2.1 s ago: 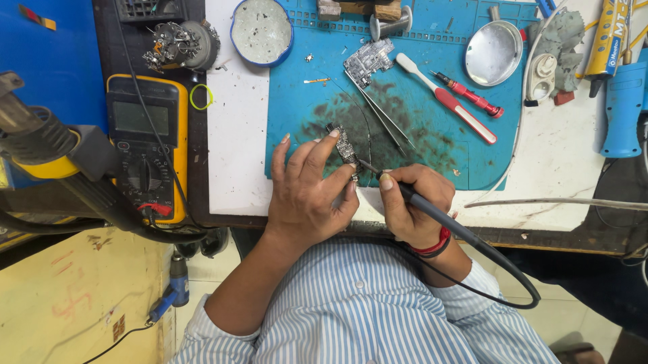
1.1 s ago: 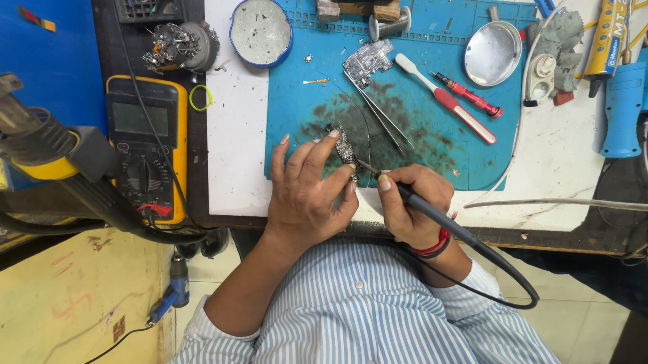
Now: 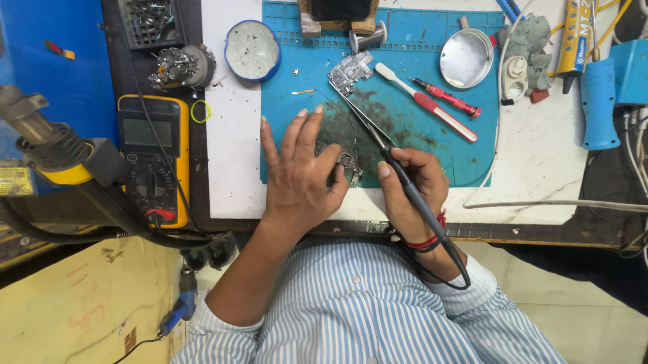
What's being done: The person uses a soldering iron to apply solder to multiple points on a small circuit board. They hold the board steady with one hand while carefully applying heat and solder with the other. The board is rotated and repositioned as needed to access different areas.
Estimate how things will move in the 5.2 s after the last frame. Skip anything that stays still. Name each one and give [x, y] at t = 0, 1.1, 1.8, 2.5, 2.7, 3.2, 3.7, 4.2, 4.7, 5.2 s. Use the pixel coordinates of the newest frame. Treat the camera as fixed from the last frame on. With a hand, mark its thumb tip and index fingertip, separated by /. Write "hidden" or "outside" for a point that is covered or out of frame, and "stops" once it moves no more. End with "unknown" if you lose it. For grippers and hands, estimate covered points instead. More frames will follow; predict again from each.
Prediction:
black soldering iron: [407, 185] [406, 200] [400, 202] [400, 204] [400, 200] [398, 205] [397, 204] [396, 203] [422, 187] [429, 193]
left hand: [340, 169]/[336, 151] [344, 173]/[330, 160] [344, 171]/[332, 159] [345, 171]/[332, 161] [345, 172]/[333, 162] [346, 175]/[333, 161] [345, 174]/[333, 161] [344, 175]/[332, 161] [339, 173]/[333, 159] [353, 181]/[353, 163]
right hand: [384, 165]/[396, 152] [373, 178]/[384, 176] [368, 178]/[377, 175] [369, 179]/[379, 176] [372, 176]/[381, 165] [368, 180]/[377, 176] [366, 179]/[376, 173] [364, 179]/[374, 176] [387, 164]/[392, 157] [395, 172]/[403, 169]

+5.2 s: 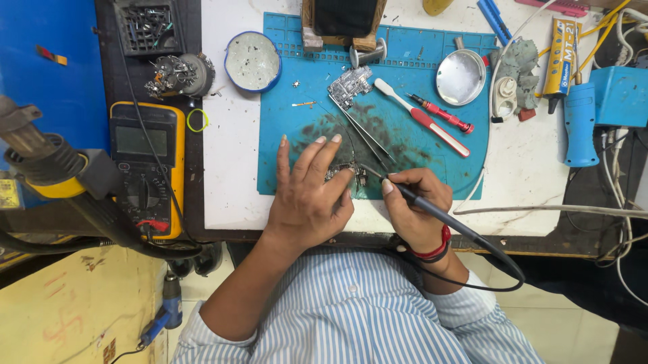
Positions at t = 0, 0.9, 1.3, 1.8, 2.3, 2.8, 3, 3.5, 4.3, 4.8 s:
small narrow circuit board: [339, 170] [339, 171] [338, 171] [338, 171] [338, 171] [339, 171] [342, 180] [353, 179] stops
left hand: [347, 190]/[347, 173] [346, 192]/[347, 176] [346, 192]/[346, 176] [346, 191]/[347, 175] [346, 192]/[347, 177] [340, 184]/[337, 168] [335, 191]/[338, 167] [348, 191]/[328, 165] [345, 189]/[335, 168] [345, 186]/[335, 168]
right hand: [388, 182]/[396, 179] [386, 184]/[392, 183] [386, 185]/[393, 184] [385, 185]/[392, 184] [388, 185]/[395, 184] [386, 176]/[397, 165] [383, 178]/[396, 166] [385, 182]/[394, 168] [380, 183]/[384, 181] [377, 183]/[382, 182]

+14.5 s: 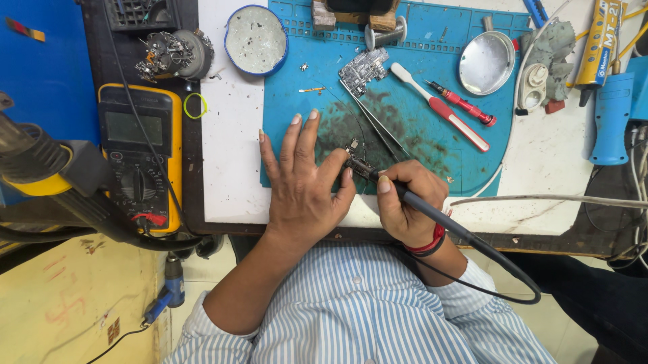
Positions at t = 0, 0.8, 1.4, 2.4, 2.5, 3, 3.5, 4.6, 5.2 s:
black soldering iron: [414, 200] [415, 199] [415, 200] [416, 200] [416, 200] [416, 201] [415, 200] [438, 186] [408, 221]
small narrow circuit board: hidden hidden [362, 168] [363, 168] [363, 168] [363, 168] [362, 169] [353, 151] [357, 148]
right hand: [384, 175]/[389, 178] [384, 174]/[390, 179] [385, 175]/[389, 178] [385, 175]/[389, 179] [385, 174]/[390, 179] [384, 175]/[389, 180] [383, 175]/[389, 180] [418, 169]/[419, 154] [381, 196]/[390, 190]

